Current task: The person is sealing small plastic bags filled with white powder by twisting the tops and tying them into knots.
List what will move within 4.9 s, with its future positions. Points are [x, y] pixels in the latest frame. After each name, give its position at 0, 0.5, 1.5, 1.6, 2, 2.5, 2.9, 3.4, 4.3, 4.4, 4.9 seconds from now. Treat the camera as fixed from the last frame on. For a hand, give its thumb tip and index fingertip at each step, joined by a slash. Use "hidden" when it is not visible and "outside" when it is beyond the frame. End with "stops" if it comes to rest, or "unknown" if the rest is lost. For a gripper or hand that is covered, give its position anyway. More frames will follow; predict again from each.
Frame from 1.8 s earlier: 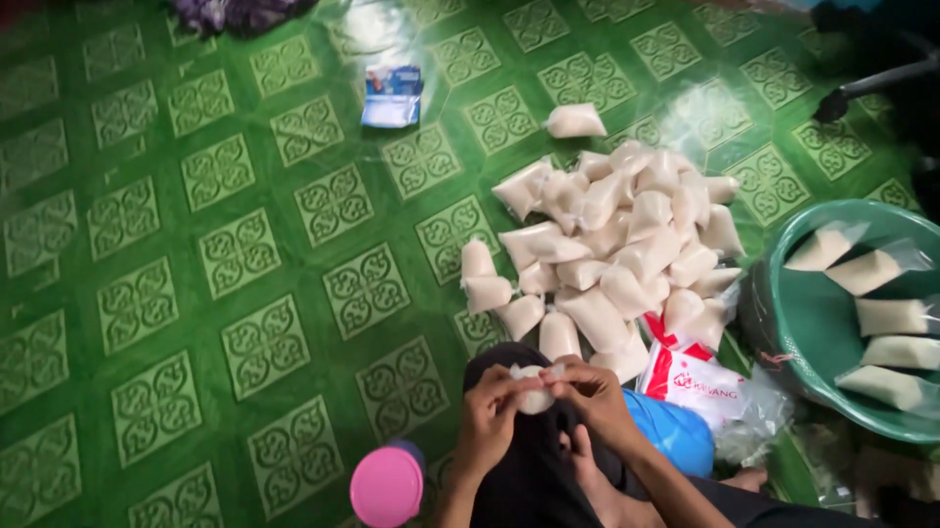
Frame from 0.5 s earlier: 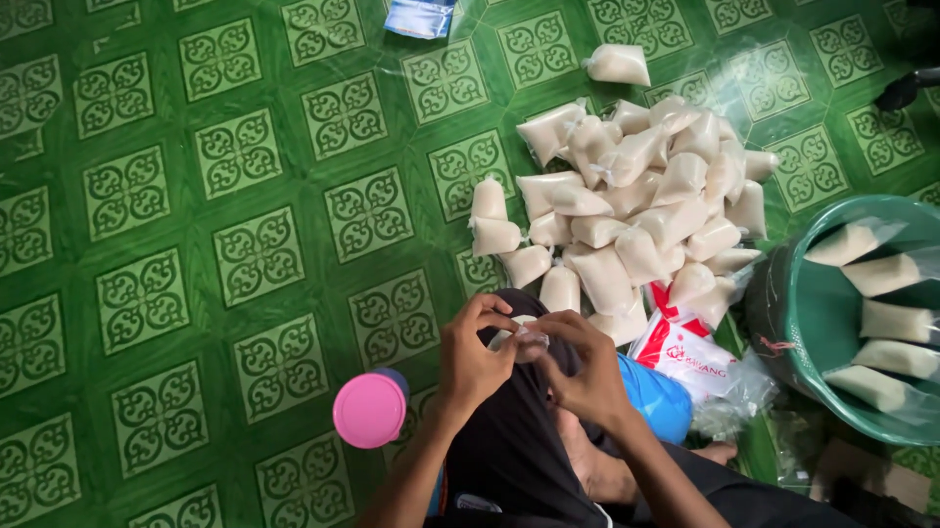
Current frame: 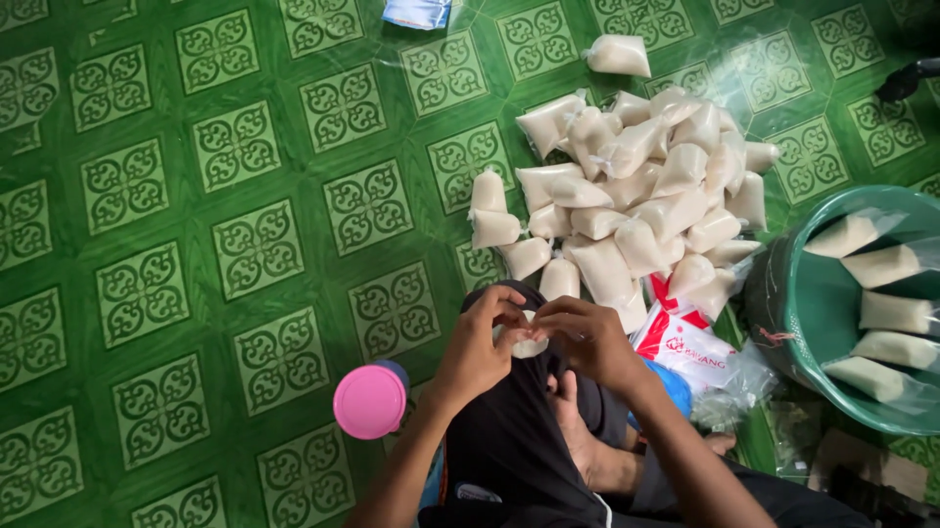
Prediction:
left hand: [532, 332]/[524, 305] [526, 331]/[520, 330] [522, 330]/[510, 336] [510, 330]/[502, 336] [521, 337]/[507, 333] [504, 329]/[507, 344] [506, 326]/[503, 346] [516, 327]/[510, 335] [518, 330]/[507, 303] [514, 325]/[506, 300] [511, 328]/[507, 311]
right hand: [542, 328]/[534, 330] [539, 339]/[537, 337] [543, 330]/[533, 333] [551, 336]/[542, 336] [548, 341]/[539, 335] [539, 326]/[535, 334] [539, 325]/[536, 326] [525, 329]/[527, 339] [525, 328]/[522, 329] [524, 327]/[521, 332] [532, 331]/[522, 335]

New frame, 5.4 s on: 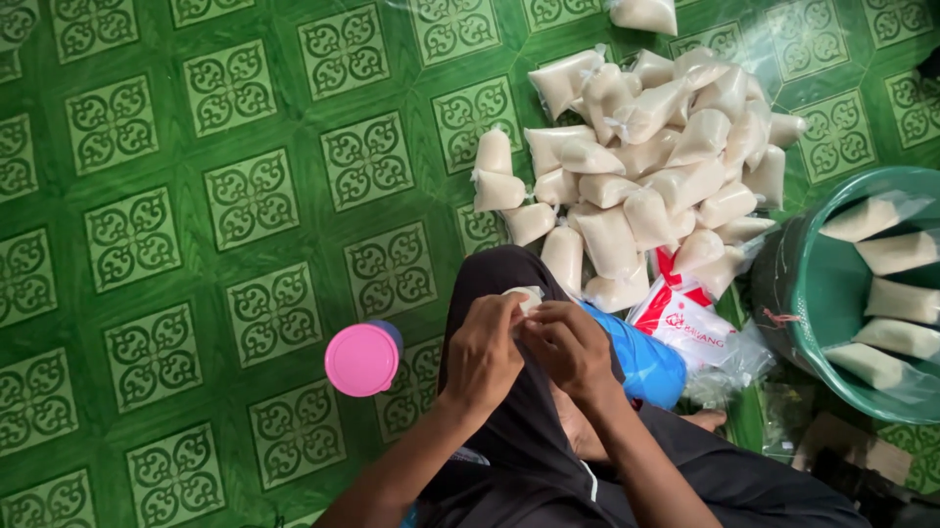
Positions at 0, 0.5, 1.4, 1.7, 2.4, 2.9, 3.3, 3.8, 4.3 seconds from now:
small plastic bag of white powder: [523, 301] [519, 302] [513, 310] [514, 314] [545, 342] [579, 385] [842, 401] [902, 396] [862, 264]
left hand: [521, 308]/[530, 298] [521, 314]/[522, 313] [507, 304]/[503, 300] [498, 302]/[498, 297] [517, 294]/[505, 300] [529, 298]/[513, 285] [544, 336]/[544, 328] [701, 382]/[716, 355] [708, 268]/[703, 248]
right hand: [528, 323]/[531, 330] [524, 325]/[528, 329] [529, 312]/[522, 315] [528, 311]/[522, 318] [529, 314]/[526, 326] [502, 335]/[540, 288] [756, 364]/[701, 324] [702, 405]/[698, 394] [702, 419]/[705, 405]

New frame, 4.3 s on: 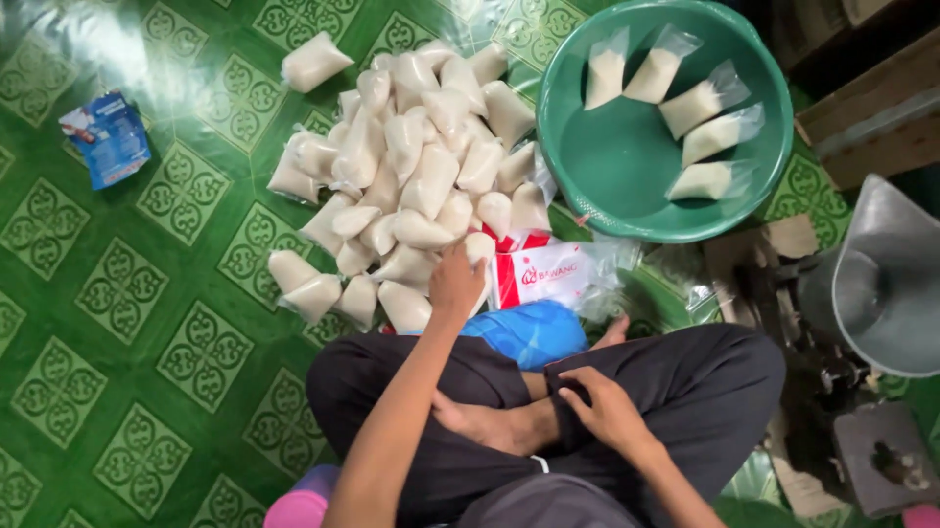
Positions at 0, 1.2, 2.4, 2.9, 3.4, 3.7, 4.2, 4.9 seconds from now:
small plastic bag of white powder: [476, 252] [314, 264] hidden hidden hidden [288, 267] stops
small plastic bag of white powder: [705, 180] [705, 180] [705, 180] [668, 160] [674, 150] [684, 218] [629, 398] [624, 453]
left hand: [480, 263]/[465, 250] [319, 274]/[287, 263] unknown
right hand: [566, 394]/[563, 377] [535, 393]/[538, 385] [691, 141]/[711, 134] [693, 130]/[692, 140] [730, 138]/[730, 121] [779, 227]/[772, 199] outside/[746, 513] outside

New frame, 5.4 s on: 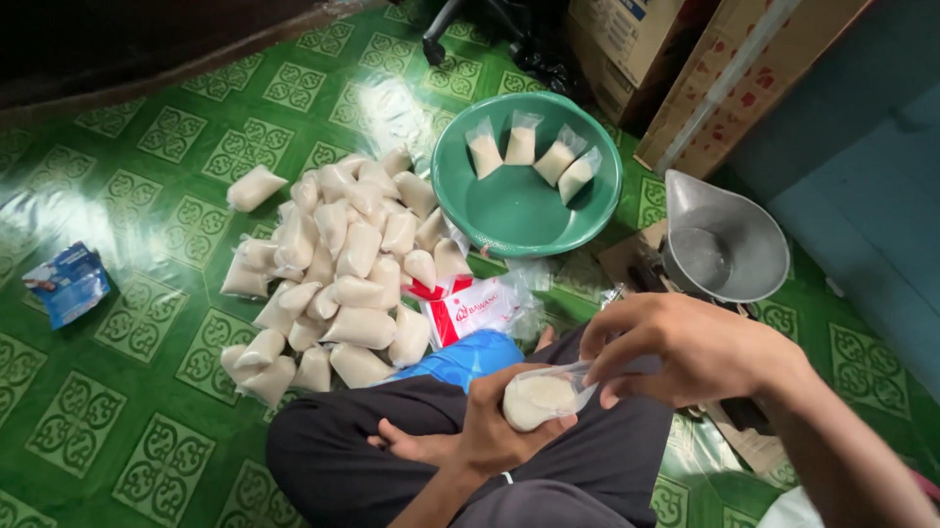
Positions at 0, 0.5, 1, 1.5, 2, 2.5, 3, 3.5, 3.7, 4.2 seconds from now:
small plastic bag of white powder: [542, 397] [527, 394] [521, 400] [532, 446] [510, 376] [536, 369] [501, 406] [496, 415] [500, 413] [491, 410]
left hand: [567, 419]/[557, 377] [560, 414]/[551, 384] [560, 414]/[551, 387] [556, 476]/[553, 433] [538, 398]/[525, 354] [536, 416]/[503, 333] [517, 432]/[515, 395] [515, 437]/[516, 387] [515, 423]/[510, 410] [518, 418]/[511, 401]
right hand: [613, 398]/[592, 385] [558, 372]/[552, 369] [538, 368]/[549, 362] [541, 409]/[600, 397] [607, 336]/[563, 298] [552, 488]/[540, 460] [509, 387]/[497, 344] [554, 402]/[544, 391] [561, 387]/[546, 376] [491, 377]/[507, 347]

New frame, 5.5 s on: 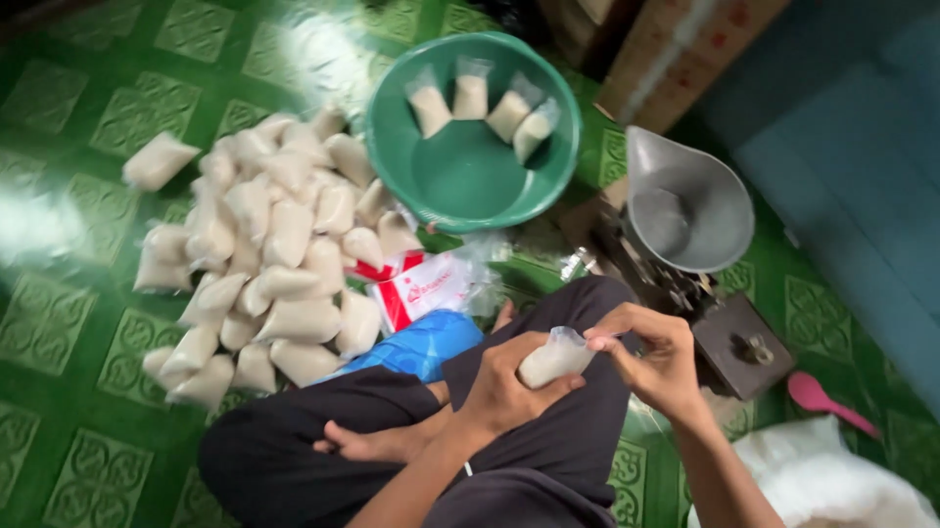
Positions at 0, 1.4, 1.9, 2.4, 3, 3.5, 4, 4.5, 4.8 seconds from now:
small plastic bag of white powder: [554, 361] [619, 306] [619, 307] [598, 311] [607, 322] [604, 327] [612, 339] [606, 333] [597, 332]
left hand: [583, 381]/[559, 348] [579, 321]/[582, 303] [574, 299]/[579, 307] [573, 293]/[578, 299] [593, 297]/[587, 307] [578, 306]/[568, 315] [583, 321]/[578, 330] [581, 326]/[570, 333] [587, 322]/[576, 343]
right hand: [587, 341]/[588, 340] [643, 300]/[642, 302] [636, 310]/[649, 259] [612, 304]/[622, 310] [632, 311]/[639, 320] [617, 323]/[621, 325] [634, 340]/[635, 339] [627, 337]/[642, 354] [610, 324]/[633, 345]

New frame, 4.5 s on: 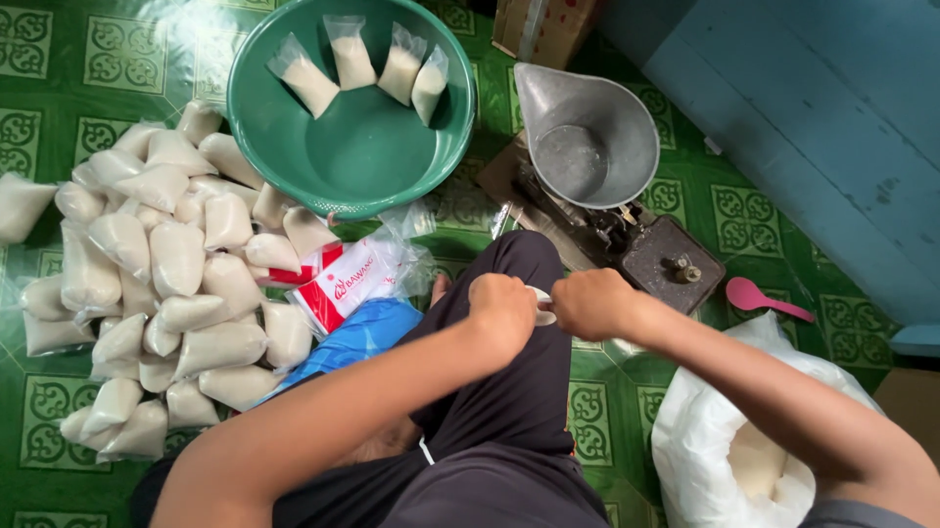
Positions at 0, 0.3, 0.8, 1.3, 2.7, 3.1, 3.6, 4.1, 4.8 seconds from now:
small plastic bag of white powder: [542, 308] [532, 310] [542, 307] [538, 301] [760, 410] [612, 464] [539, 390] [533, 373] [550, 308]
left hand: [517, 306]/[508, 316] [522, 301]/[517, 324] [538, 296]/[543, 322] [539, 303]/[551, 322] [684, 398]/[645, 380] [553, 449]/[528, 452] [513, 373]/[481, 374] [521, 358]/[519, 389] [542, 321]/[551, 346]
right hand: [563, 306]/[581, 319] [543, 299]/[568, 316] [555, 294]/[569, 315] [556, 302]/[559, 322] [650, 376]/[636, 376] [595, 392]/[592, 395] [573, 342]/[592, 343] [559, 345]/[576, 343] [567, 314]/[571, 334]

